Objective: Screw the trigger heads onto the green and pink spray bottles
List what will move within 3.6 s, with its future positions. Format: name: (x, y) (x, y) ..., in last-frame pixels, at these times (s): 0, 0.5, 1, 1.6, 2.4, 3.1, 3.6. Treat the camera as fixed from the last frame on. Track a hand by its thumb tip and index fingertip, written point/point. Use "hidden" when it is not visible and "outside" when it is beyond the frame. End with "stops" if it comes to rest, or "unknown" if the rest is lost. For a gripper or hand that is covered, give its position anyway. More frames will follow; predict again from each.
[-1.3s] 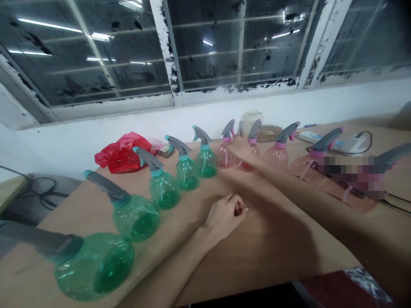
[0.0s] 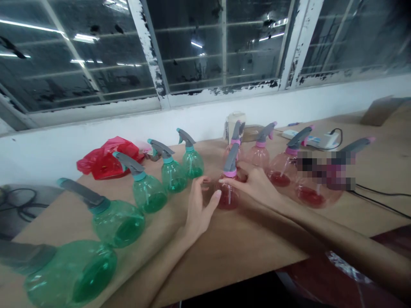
pink spray bottle: (229, 188) (225, 197) (224, 196) (227, 183) (222, 182) stops
left hand: (216, 191)/(211, 179) (232, 177)/(229, 165) (222, 180)/(227, 169) (227, 166)/(227, 159) (228, 168)/(229, 160) (228, 164)/(228, 168) (227, 166)/(229, 161)
right hand: (224, 179)/(230, 177) (224, 213)/(221, 183) (235, 179)/(233, 180) (229, 186)/(223, 183) (229, 193)/(224, 182) stops

